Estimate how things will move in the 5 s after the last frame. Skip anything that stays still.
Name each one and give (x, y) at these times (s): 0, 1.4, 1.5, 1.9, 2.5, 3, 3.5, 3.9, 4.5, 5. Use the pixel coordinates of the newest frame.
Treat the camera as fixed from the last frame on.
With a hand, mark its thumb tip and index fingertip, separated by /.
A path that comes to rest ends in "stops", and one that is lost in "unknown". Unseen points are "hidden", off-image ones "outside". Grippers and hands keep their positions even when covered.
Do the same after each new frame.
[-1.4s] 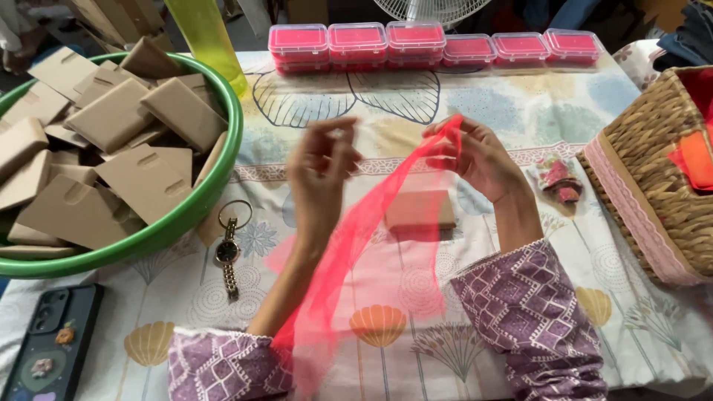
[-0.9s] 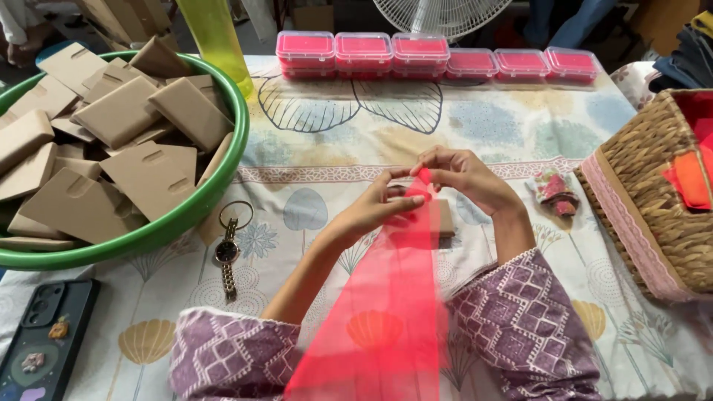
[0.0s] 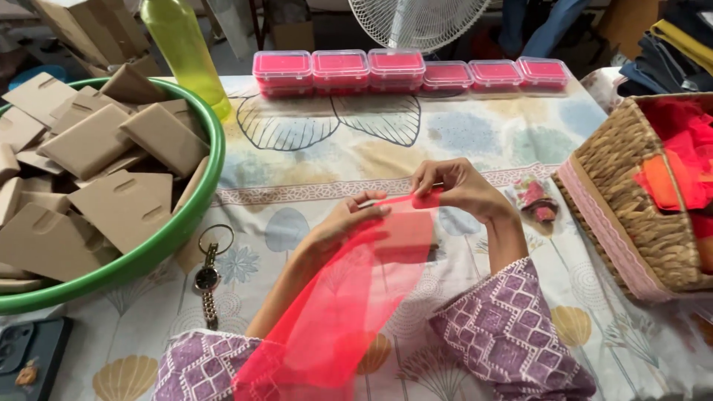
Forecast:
sheer pink mesh fabric: (348, 292) (353, 223) (355, 224) (356, 221) (359, 177) (346, 191) (350, 194) (327, 189) (353, 204) (357, 220)
left hand: (385, 210)/(388, 198) (336, 205)/(313, 156) (312, 193)/(305, 161) (304, 159)/(302, 156) (398, 106)/(405, 89) (375, 242)/(368, 212) (356, 206)/(365, 191) (365, 194)/(374, 181) (355, 267)/(342, 249) (343, 244)/(337, 231)
right hand: (422, 203)/(424, 195) (451, 190)/(442, 181) (456, 192)/(444, 182) (461, 192)/(447, 182) (440, 204)/(433, 195) (427, 216)/(426, 208) (435, 215)/(430, 212) (411, 198)/(409, 200) (429, 234)/(433, 239) (443, 232)/(421, 203)

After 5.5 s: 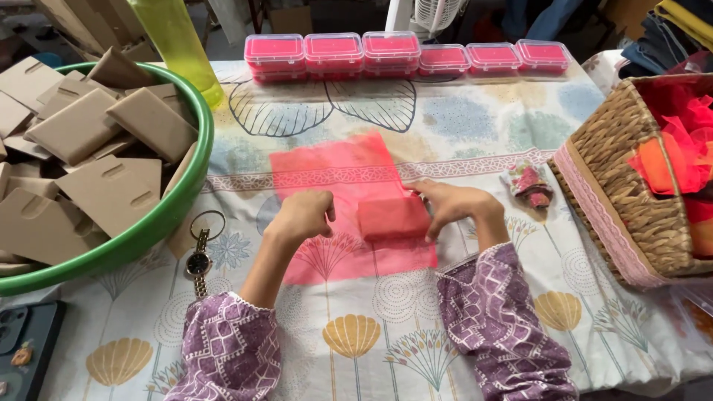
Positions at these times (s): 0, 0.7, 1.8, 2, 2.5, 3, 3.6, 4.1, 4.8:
sheer pink mesh fabric: (351, 209) (340, 206) (353, 198) (344, 202) (337, 204) (338, 205) (355, 231) (353, 166) (355, 225)
small brown cardboard box: (393, 219) (389, 220) (451, 185) (411, 180) (406, 183) (451, 179) stops
left hand: (329, 234)/(327, 218) (343, 235)/(342, 212) (337, 240)/(334, 211) (332, 221)/(333, 197) (347, 223)/(332, 215) (371, 261)/(368, 238) (371, 249)/(368, 245) (314, 188)/(312, 176) (311, 179)/(309, 168)
right hand: (432, 239)/(407, 184) (415, 243)/(399, 192) (471, 211)/(469, 165) (433, 217)/(435, 165) (424, 212)/(429, 168) (464, 211)/(477, 173) (375, 204)/(373, 184) (420, 165)/(411, 160) (412, 167)/(400, 160)

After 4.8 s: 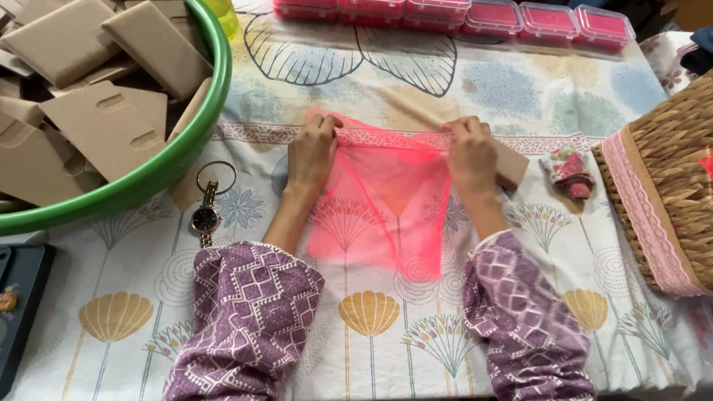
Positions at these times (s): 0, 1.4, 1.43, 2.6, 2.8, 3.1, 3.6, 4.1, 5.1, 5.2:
sheer pink mesh fabric: (381, 195) (374, 184) (374, 184) (384, 241) (392, 253) (385, 244) (381, 232) (388, 225) (407, 216) (406, 219)
left hand: (339, 138)/(338, 125) (353, 163)/(352, 153) (356, 168)/(356, 158) (342, 258)/(347, 246) (384, 230)/(390, 206) (382, 175)/(378, 170) (393, 207)/(388, 192) (411, 133)/(415, 125) (372, 247)/(367, 206) (369, 244)/(366, 197)
right hand: (453, 140)/(441, 130) (415, 174)/(410, 169) (409, 177)/(405, 170) (465, 243)/(454, 235) (469, 245)/(448, 230) (471, 243)/(438, 219) (468, 245)/(440, 220) (466, 246)/(445, 221) (491, 192)/(523, 144) (490, 187)/(519, 146)

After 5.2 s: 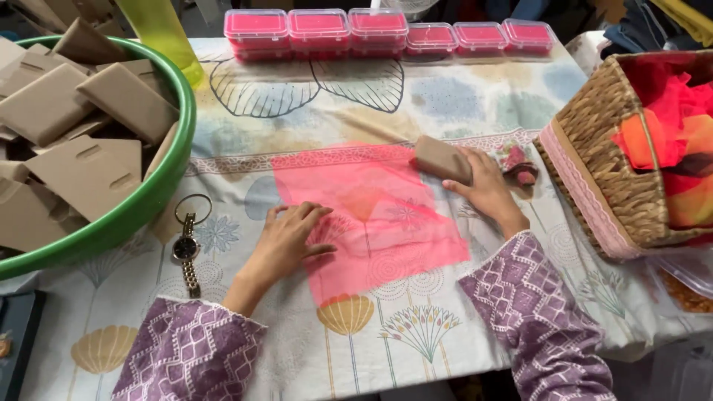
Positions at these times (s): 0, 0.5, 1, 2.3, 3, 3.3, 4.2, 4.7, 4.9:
sheer pink mesh fabric: (365, 221) (362, 216) (358, 212) (353, 211) (347, 197) stops
small brown cardboard box: (446, 159) (444, 145) (371, 219) (367, 224) (360, 218) (362, 221) (367, 222) stops
left hand: (336, 250)/(328, 207) (321, 242)/(307, 184) (354, 286)/(353, 278) (354, 263)/(342, 215) (343, 242)/(344, 226) (345, 265)/(331, 210) (357, 259)/(350, 210) (350, 254)/(336, 208) (351, 258)/(334, 210)
right hand: (445, 185)/(464, 143) (445, 174)/(471, 141) (392, 240)/(390, 191) (381, 250)/(374, 201) (377, 256)/(373, 228) (403, 212)/(400, 196) (397, 210)/(395, 194) (381, 251)/(372, 203) (384, 252)/(371, 205)

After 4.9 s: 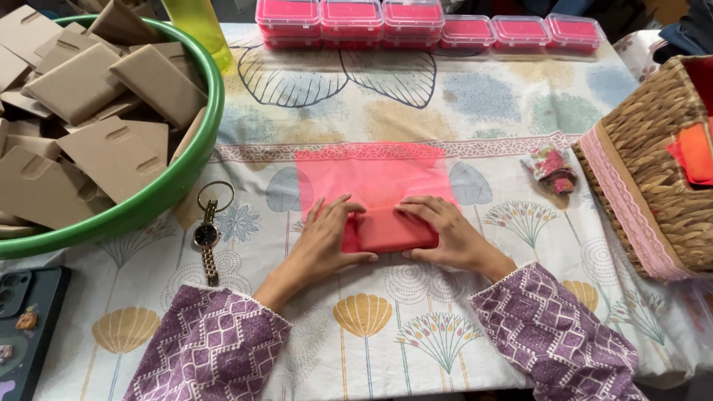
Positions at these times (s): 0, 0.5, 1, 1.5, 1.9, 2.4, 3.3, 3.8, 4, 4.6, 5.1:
sheer pink mesh fabric: (377, 197) (377, 193) (376, 193) (380, 205) (379, 211) (380, 211) (379, 213) (378, 213) (380, 211) (378, 216) (377, 219)
small brown cardboard box: (397, 229) (402, 225) (393, 217) (389, 218) stops
left hand: (375, 260)/(360, 209) (381, 251)/(379, 207) (361, 232)/(363, 197) (354, 223)/(346, 190) (340, 223)/(329, 189) (328, 224)/(321, 196) (309, 196)/(305, 173) (330, 187)/(312, 154) (370, 199)/(365, 162) (373, 201)/(370, 197) (388, 240)/(382, 200)
right hand: (410, 257)/(400, 206) (410, 248)/(408, 204) (417, 232)/(412, 203) (414, 225)/(418, 186) (422, 215)/(427, 183) (445, 200)/(445, 179) (448, 191)/(451, 184) (449, 195)/(449, 176) (452, 199)/(440, 180) (453, 194)/(451, 187) (427, 212)/(426, 185)

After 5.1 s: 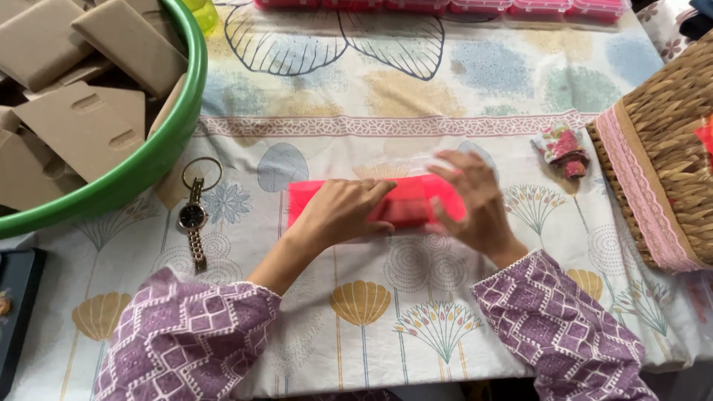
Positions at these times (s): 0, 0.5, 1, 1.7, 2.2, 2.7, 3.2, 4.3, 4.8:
sheer pink mesh fabric: (379, 204) (380, 202) (382, 197) (391, 205) (393, 203) (398, 180) (396, 184) stops
small brown cardboard box: (390, 204) (395, 203) (397, 195) (399, 201) (402, 201) (405, 177) (408, 186) stops
left hand: (389, 227)/(385, 185) (382, 230)/(393, 169) (372, 209)/(391, 174) (379, 207)/(367, 157) (370, 210)/(360, 160) (367, 186)/(376, 164) (369, 200)/(387, 188) (296, 128)/(291, 105) (334, 182)/(301, 136)
right hand: (432, 198)/(432, 170) (416, 230)/(407, 181) (421, 213)/(412, 183) (433, 204)/(435, 166) (437, 197)/(437, 167) (447, 191)/(438, 166) (472, 179)/(457, 167) (404, 235)/(410, 171) (404, 237)/(410, 172)

